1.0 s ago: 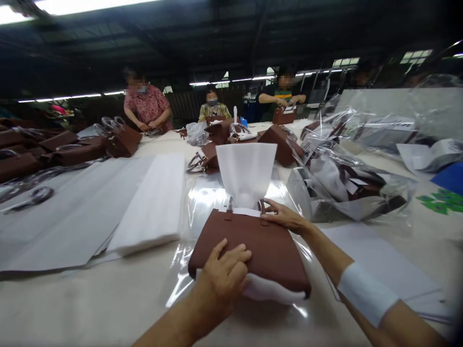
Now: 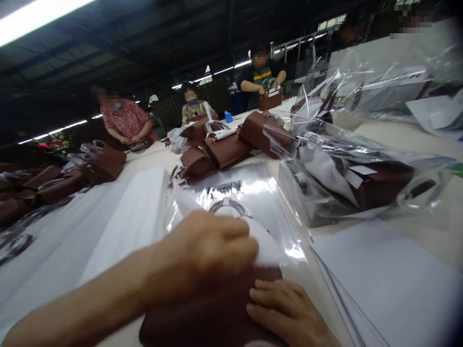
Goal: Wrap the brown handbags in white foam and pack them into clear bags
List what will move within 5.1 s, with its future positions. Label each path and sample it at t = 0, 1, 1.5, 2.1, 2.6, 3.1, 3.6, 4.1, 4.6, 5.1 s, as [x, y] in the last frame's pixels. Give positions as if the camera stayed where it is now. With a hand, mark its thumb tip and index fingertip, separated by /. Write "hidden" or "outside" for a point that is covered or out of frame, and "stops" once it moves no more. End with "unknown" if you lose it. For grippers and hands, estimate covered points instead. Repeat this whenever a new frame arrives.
brown handbag: [217, 304] [212, 321] [213, 309] [205, 319] [201, 323] [197, 327] [193, 332] [190, 330] [202, 324] [181, 325]
white foam sheet: [250, 239] [211, 305] [212, 294] [206, 300] [202, 302] [197, 304] [192, 307] [190, 306] [204, 301] [182, 309]
piece of clear tape: hidden hidden hidden hidden [315, 188] [324, 229] outside outside outside outside
left hand: [255, 253]/[244, 251] outside outside outside unknown
right hand: outside/[247, 318] outside [290, 328]/[281, 304] [327, 291]/[334, 303] [318, 184]/[323, 189] [324, 223]/[340, 233] outside outside outside outside

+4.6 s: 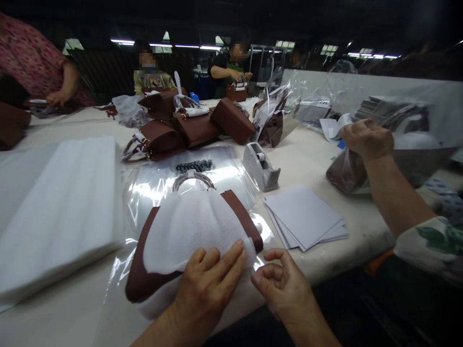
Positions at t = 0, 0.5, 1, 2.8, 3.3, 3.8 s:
brown handbag: [194, 246] [179, 245] [199, 255] hidden hidden [183, 257]
white foam sheet: [194, 231] [178, 235] [180, 245] hidden hidden [177, 249]
piece of clear tape: hidden hidden hidden [265, 164] [268, 190] [128, 309]
left hand: [236, 268]/[246, 255] [226, 271]/[240, 256] [143, 333]/[117, 315] unknown
right hand: [251, 272]/[265, 261] [260, 259]/[260, 254] [159, 309]/[165, 248] [269, 156]/[271, 159] [274, 183]/[279, 187] [105, 325]/[136, 301]

